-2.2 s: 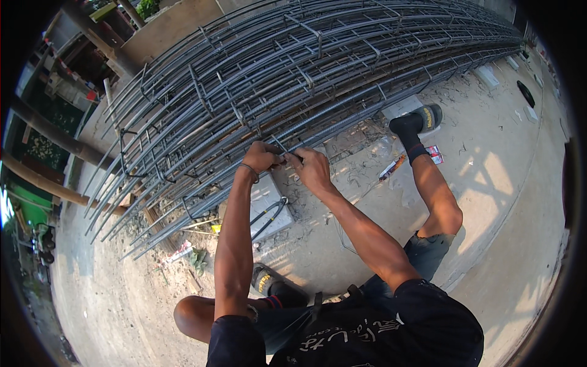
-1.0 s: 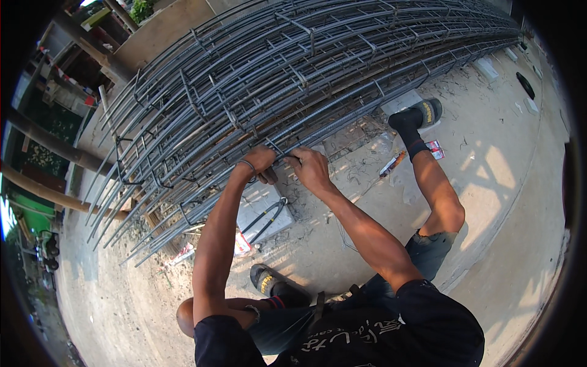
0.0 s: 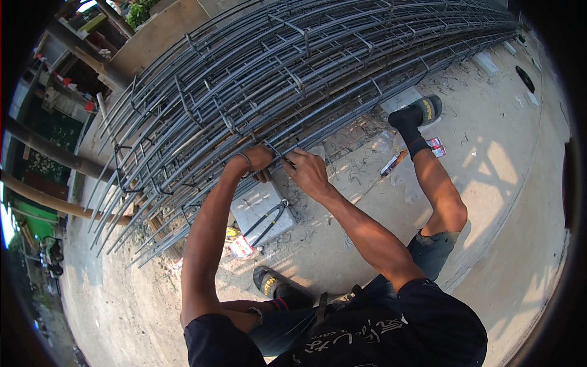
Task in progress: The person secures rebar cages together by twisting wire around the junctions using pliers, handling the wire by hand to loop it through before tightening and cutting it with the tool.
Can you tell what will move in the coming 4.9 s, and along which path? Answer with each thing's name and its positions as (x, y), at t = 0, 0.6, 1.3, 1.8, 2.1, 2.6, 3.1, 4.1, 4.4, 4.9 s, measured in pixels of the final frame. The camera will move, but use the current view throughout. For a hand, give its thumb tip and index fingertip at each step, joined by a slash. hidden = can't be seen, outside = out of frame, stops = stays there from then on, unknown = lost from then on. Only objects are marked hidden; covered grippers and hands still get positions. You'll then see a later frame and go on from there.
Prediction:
thin tie wire: hidden hidden hidden (327, 231) (329, 227) (307, 245) (299, 245) (312, 239) (321, 229) (326, 225)
left hand: (269, 159)/(274, 164) (258, 155)/(259, 148) (264, 154)/(262, 150) (277, 151)/(274, 152) (283, 162)/(281, 163) (284, 167)/(288, 170) (279, 159)/(280, 160) (281, 164)/(279, 162) (285, 165)/(286, 164) (282, 151)/(280, 159)
right hand: (287, 162)/(290, 159) (284, 158)/(289, 158) (281, 159)/(288, 158) (282, 160)/(287, 156) (289, 162)/(290, 166) (281, 166)/(280, 172) (280, 173)/(280, 178) (281, 160)/(286, 163) (274, 158)/(284, 162) (287, 175)/(285, 178)

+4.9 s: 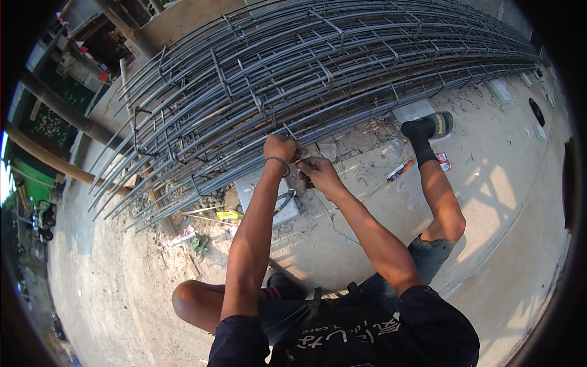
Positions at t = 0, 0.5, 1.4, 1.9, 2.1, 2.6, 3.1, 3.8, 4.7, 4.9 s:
dark pincer pliers with yellow bands: (282, 202) (282, 202) (266, 195) (265, 142) (305, 153) (282, 177) (258, 188) (277, 185) (291, 167) (294, 165)
thin tie wire: (330, 218) (332, 218) (332, 220) (333, 230) (333, 229) (330, 230) (314, 230) (366, 221) (357, 235) (359, 242)
left hand: (297, 141)/(294, 149) (283, 164)/(285, 165) (270, 195)/(270, 193) (285, 143)/(293, 136) (303, 142)/(306, 138) (295, 147)/(298, 148) (295, 146)/(300, 147) (320, 144)/(320, 155) (325, 154)/(328, 157) (326, 153)/(328, 164)
right hand: (299, 164)/(297, 166) (316, 177)/(310, 187) (336, 171)/(335, 173) (303, 201)/(306, 163) (324, 192)/(324, 179) (330, 193)/(320, 182) (320, 188)/(313, 179) (330, 198)/(337, 192) (331, 193)/(333, 189) (329, 195)/(335, 187)

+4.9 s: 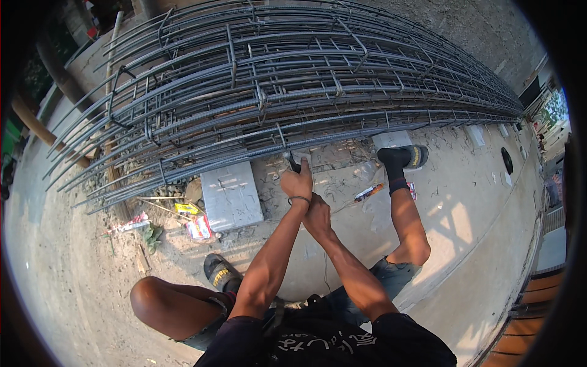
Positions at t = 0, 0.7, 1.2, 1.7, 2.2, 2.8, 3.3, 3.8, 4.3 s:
dark pincer pliers with yellow bands: (298, 175) (305, 186) (296, 187) (297, 181) (295, 186) (293, 186) (283, 187) (286, 187) (289, 192)
thin tie wire: (325, 257) (326, 243) (331, 247) (321, 253) (310, 259) (321, 254) (290, 252) (306, 247) (318, 252)
left hand: (305, 164)/(303, 174) (305, 160)/(307, 169) (300, 162)/(296, 173) (310, 164)/(311, 173) (300, 164)/(297, 179) (297, 166)/(300, 174) (279, 158)/(295, 170) (280, 160)/(301, 164) (286, 171)/(292, 175)
right hand: (299, 206)/(306, 199) (305, 209)/(309, 213) (293, 225)/(301, 220) (305, 210)/(313, 208) (293, 216)/(292, 221) (292, 223)/(298, 213) (294, 213)/(301, 201) (294, 214)/(302, 211) (293, 225)/(300, 208)

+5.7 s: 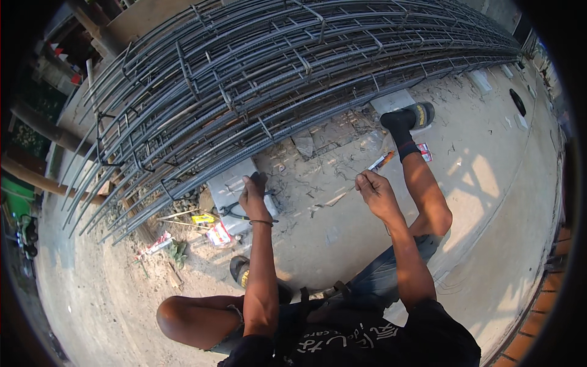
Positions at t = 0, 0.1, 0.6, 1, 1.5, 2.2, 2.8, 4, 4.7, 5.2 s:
thin tie wire: (344, 193) (338, 195) (327, 213) (317, 228) (364, 229) (317, 146) hidden (338, 193) (350, 197) (317, 227)
left hand: (239, 181)/(248, 181) (273, 166)/(297, 165) (276, 165)/(291, 164) (283, 168)/(292, 171) (286, 169)/(291, 168) (259, 149)/(257, 149) (262, 149)/(259, 148) (281, 163)/(283, 161) (279, 160)/(279, 157) (274, 160)/(273, 158)
right hand: (354, 180)/(357, 191) (349, 192)/(353, 199) (330, 231)/(330, 241) (325, 249)/(325, 240) (317, 210)/(318, 204) (309, 143)/(309, 141) (305, 139)/(299, 137) (288, 168)/(285, 165) (280, 159)/(282, 160) (290, 157)/(283, 149)

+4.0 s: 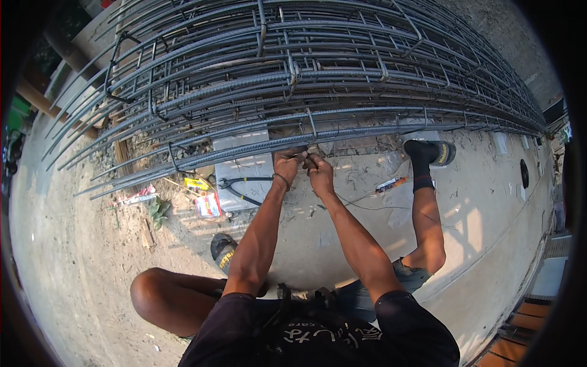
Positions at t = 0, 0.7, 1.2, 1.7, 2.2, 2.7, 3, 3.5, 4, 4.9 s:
dark pincer pliers with yellow bands: (242, 187) (242, 187) (242, 187) (242, 187) (242, 187) (242, 187) (244, 188) (252, 188) (329, 211) (316, 165)
thin tie wire: (353, 204) (362, 211) (321, 230) (309, 235) (330, 219) (338, 210) (332, 211) (339, 209) (339, 213) (340, 221)
left hand: (306, 154)/(307, 152) (303, 149)/(303, 146) (297, 147)/(297, 145) (299, 152)/(298, 148) (301, 140)/(297, 137) (302, 139)/(296, 137) (268, 185)/(270, 178) (259, 170)/(263, 164) (320, 206)/(340, 203) (293, 141)/(294, 134)
right hand: (310, 160)/(307, 157) (305, 149)/(306, 150) (316, 151)/(312, 140) (298, 151)/(295, 146) (314, 165)/(312, 165) (305, 184)/(308, 177) (297, 195)/(300, 192) (308, 188)/(300, 194) (341, 187)/(303, 200) (313, 192)/(317, 169)

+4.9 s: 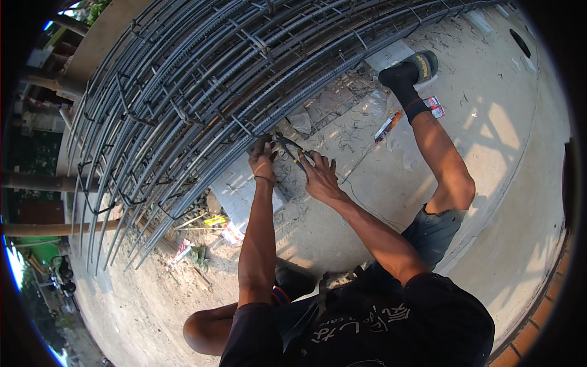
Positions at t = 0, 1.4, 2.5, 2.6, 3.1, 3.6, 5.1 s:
dark pincer pliers with yellow bands: (295, 154) (288, 161) (297, 155) (297, 157) (292, 154) (288, 161) (250, 223)
thin tie wire: (351, 191) (354, 184) (371, 169) (373, 169) (368, 178) (375, 193) (300, 174)
left hand: (267, 143)/(266, 135) (277, 143)/(274, 141) (289, 139)/(294, 147) (295, 142)/(296, 149) (290, 139)/(292, 144) (286, 141)/(292, 149) (231, 204)/(227, 209)
right hand: (311, 177)/(302, 154) (302, 175)/(303, 169) (311, 166)/(317, 163) (307, 171)/(312, 171) (308, 172)/(311, 159) (298, 186)/(299, 187) (310, 186)/(311, 191)

